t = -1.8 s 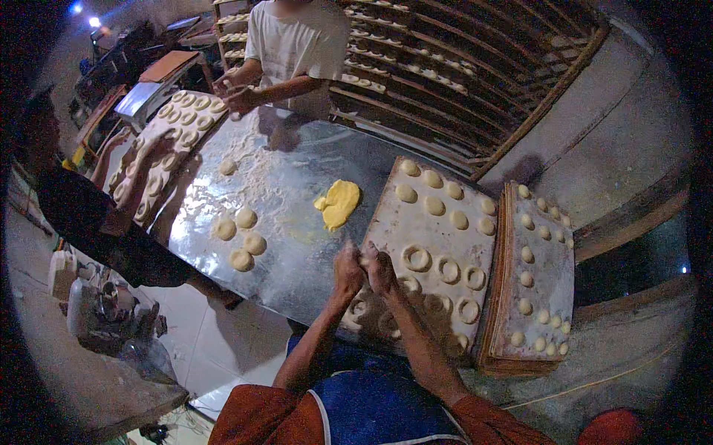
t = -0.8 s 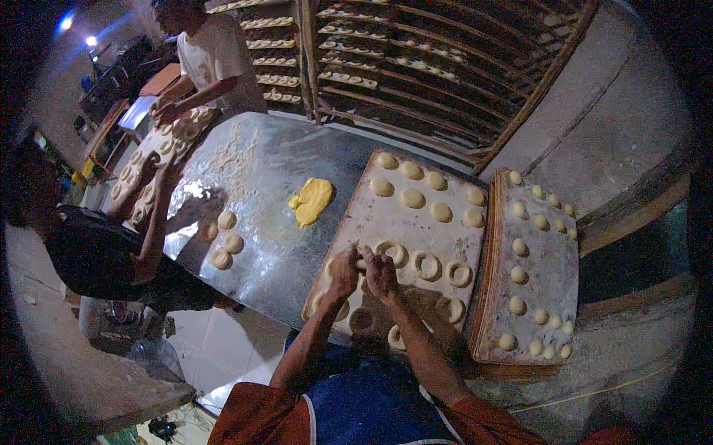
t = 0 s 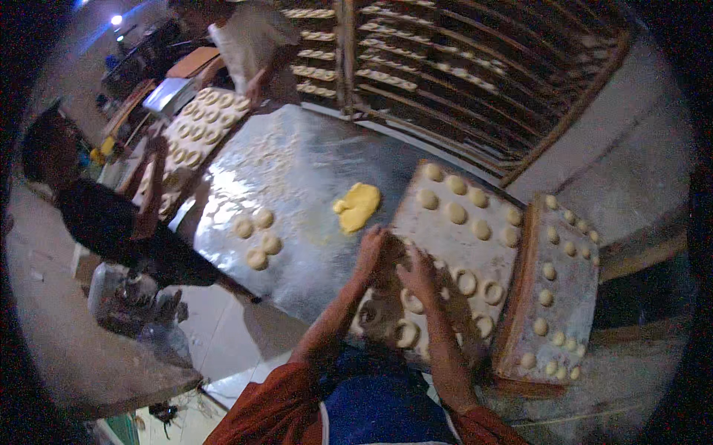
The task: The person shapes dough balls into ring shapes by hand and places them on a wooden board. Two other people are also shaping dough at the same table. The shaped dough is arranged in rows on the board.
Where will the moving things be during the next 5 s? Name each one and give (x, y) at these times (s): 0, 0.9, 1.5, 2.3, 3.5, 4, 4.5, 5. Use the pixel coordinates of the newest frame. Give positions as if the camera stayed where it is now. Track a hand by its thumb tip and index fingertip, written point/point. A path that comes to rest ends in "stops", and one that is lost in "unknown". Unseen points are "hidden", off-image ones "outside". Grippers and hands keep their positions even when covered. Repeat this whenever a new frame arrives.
pale dough piece: (257, 258) (244, 239) (274, 254) (346, 266) (416, 255) (416, 217) stops
pale dough piece: (456, 212) (456, 212) (456, 212) (456, 212) (456, 212) (456, 212) (452, 215) (321, 201)
left hand: (384, 241)/(380, 231) (251, 243)/(243, 234) (275, 252)/(281, 248) (342, 256)/(345, 261) (406, 245)/(407, 241) (399, 210)/(394, 204) (398, 220)/(392, 208) (284, 279)/(281, 276)
right hand: (397, 269)/(409, 247) (300, 278)/(303, 263) (282, 262)/(288, 241) (358, 250)/(357, 257) (422, 244)/(413, 253) (430, 222)/(443, 205) (448, 221)/(455, 206) (323, 205)/(326, 198)

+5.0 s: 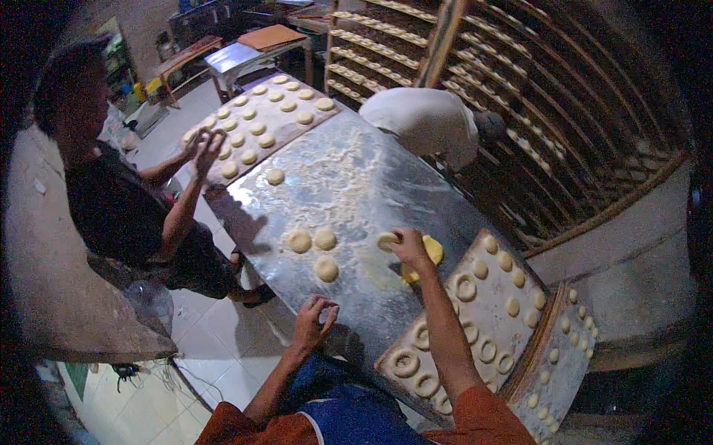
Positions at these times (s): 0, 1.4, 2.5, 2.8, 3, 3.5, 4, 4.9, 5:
pale dough piece: (388, 241) (344, 274) (413, 298) (434, 306) (458, 311) (494, 300) (488, 307) stops
pale dough piece: (513, 306) (513, 306) (513, 306) (513, 306) (513, 306) (513, 306) (506, 301) (341, 250) (342, 251)
left hand: (335, 310)/(332, 306) (341, 278)/(338, 257) (404, 280)/(409, 287) (431, 289)/(431, 295) (454, 296)/(451, 301) (479, 288)/(475, 279) (469, 293)/(475, 280) (282, 303)/(280, 300) (288, 298)/(286, 295)
right hand: (388, 245)/(391, 239) (362, 262)/(358, 255) (417, 294)/(422, 284) (437, 303)/(439, 300) (462, 304)/(452, 317) (493, 305)/(505, 302) (496, 305)/(506, 294) (346, 245)/(352, 238) (345, 248)/(354, 241)

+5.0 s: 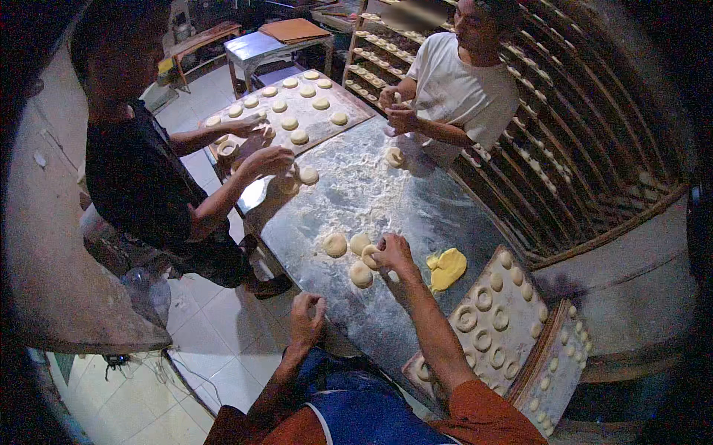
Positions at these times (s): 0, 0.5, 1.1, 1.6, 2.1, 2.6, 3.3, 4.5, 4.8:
pale dough piece: (373, 257) (387, 278) (438, 307) (467, 322) (485, 333) (514, 336) stops
pale dough piece: (536, 329) (536, 329) (536, 329) (536, 329) (536, 329) (536, 329) (525, 326) (368, 231) (373, 265)
left hand: (322, 302)/(320, 299) (386, 282)/(386, 278) (427, 297)/(424, 290) (463, 307)/(464, 307) (488, 320)/(480, 325) (508, 323)/(504, 318) (489, 335)/(495, 325) (337, 285)/(333, 281) (370, 264)/(370, 262)
right hand: (375, 254)/(384, 248) (389, 286)/(401, 271) (452, 295)/(434, 297) (460, 321)/(463, 314) (483, 327)/(473, 331) (511, 339)/(519, 332) (522, 328)/(530, 322) (370, 233)/(376, 224) (376, 270)/(384, 256)

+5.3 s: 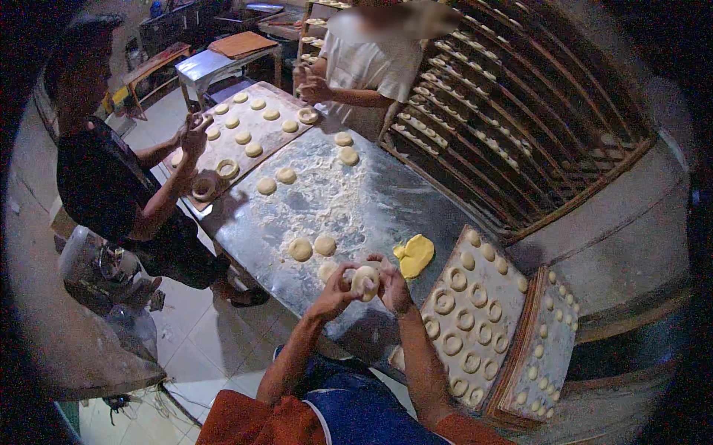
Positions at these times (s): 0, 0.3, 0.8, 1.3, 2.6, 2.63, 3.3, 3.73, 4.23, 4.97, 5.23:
pale dough piece: (365, 281) (388, 282) (421, 292) (462, 306) (509, 323) stops
pale dough piece: (501, 266) (501, 266) (501, 266) (501, 266) (501, 266) (501, 266) (413, 277) (347, 274) stops
pale dough piece: (521, 284) (521, 284) (521, 284) (521, 284) (519, 286) (516, 284) (490, 282) (351, 233) (359, 257) (380, 285) (398, 286)
left hand: (359, 285)/(358, 268) (377, 273)/(375, 270) (408, 283)/(408, 281) (454, 295)/(448, 302) (489, 298)/(492, 285) (488, 291)/(491, 277) (415, 282)/(410, 271) (347, 277)/(339, 265) (356, 260)/(358, 261) (380, 287)/(375, 270) (396, 277)/(390, 275)
right hand: (370, 275)/(366, 262) (399, 269)/(385, 273) (431, 281)/(418, 282) (467, 303)/(454, 303) (508, 298)/(518, 290) (507, 294)/(517, 284) (483, 285)/(487, 275) (349, 228)/(352, 220) (366, 263)/(366, 252) (395, 270)/(388, 268) (398, 275)/(393, 275)

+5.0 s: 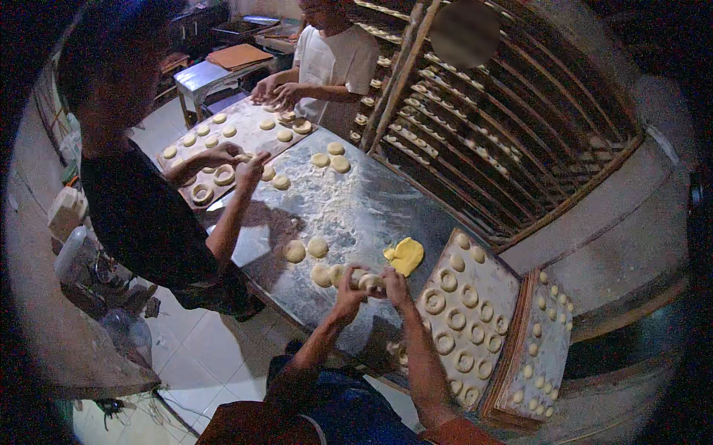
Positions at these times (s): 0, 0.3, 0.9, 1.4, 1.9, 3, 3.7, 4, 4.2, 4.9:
pale dough piece: (339, 275) (339, 275) (339, 275) (339, 275) (339, 275) (339, 275) (364, 288) (362, 297) (355, 303) (391, 307)
pale dough piece: (371, 284) (389, 286) (427, 304) (474, 311) (502, 311) (508, 300) stops
left hand: (371, 286)/(365, 269) (386, 275)/(381, 274) (422, 292)/(418, 294) (466, 297)/(464, 301) (501, 300)/(495, 300) (480, 317)/(482, 309) (359, 290)/(355, 282) (354, 302)/(355, 299) (352, 302)/(351, 293) (385, 306)/(382, 297)
right hand: (386, 270)/(379, 270) (389, 276)/(384, 277) (417, 301)/(416, 301) (475, 307)/(467, 304) (499, 311)/(499, 308) (494, 332)/(501, 327) (399, 311)/(400, 299) (363, 304)/(366, 294) (356, 310)/(363, 289) (397, 302)/(395, 298)

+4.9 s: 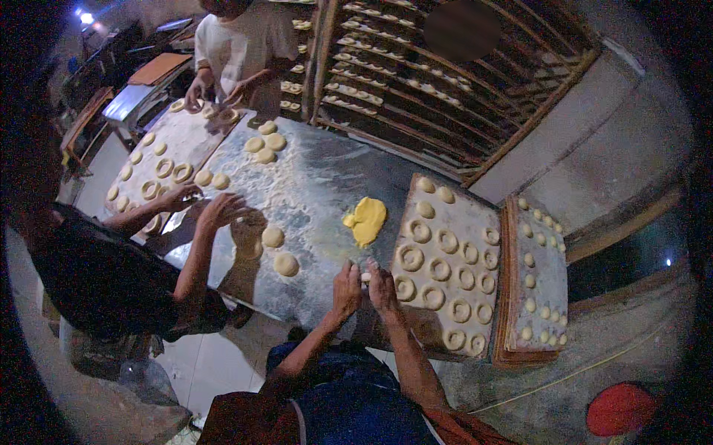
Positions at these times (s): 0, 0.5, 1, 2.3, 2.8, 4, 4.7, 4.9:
pale dough piece: (365, 277) (412, 269) (458, 257) (472, 227) stops
pale dough piece: (285, 264) (285, 264) (285, 264) (285, 264) (280, 264) (344, 283) (422, 268) (429, 264)
left hand: (359, 277)/(354, 268) (409, 260)/(406, 258) (457, 240)/(454, 245) (408, 245)/(404, 229) (297, 268)/(284, 264) (334, 274)/(332, 272) (421, 254)/(418, 251) (421, 250)/(425, 253)
right hand: (370, 271)/(368, 266) (408, 268)/(408, 261) (458, 254)/(453, 252) (484, 292)/(485, 284) (406, 270)/(406, 258) (350, 270)/(345, 264) (420, 266)/(427, 253) (432, 259)/(428, 265)

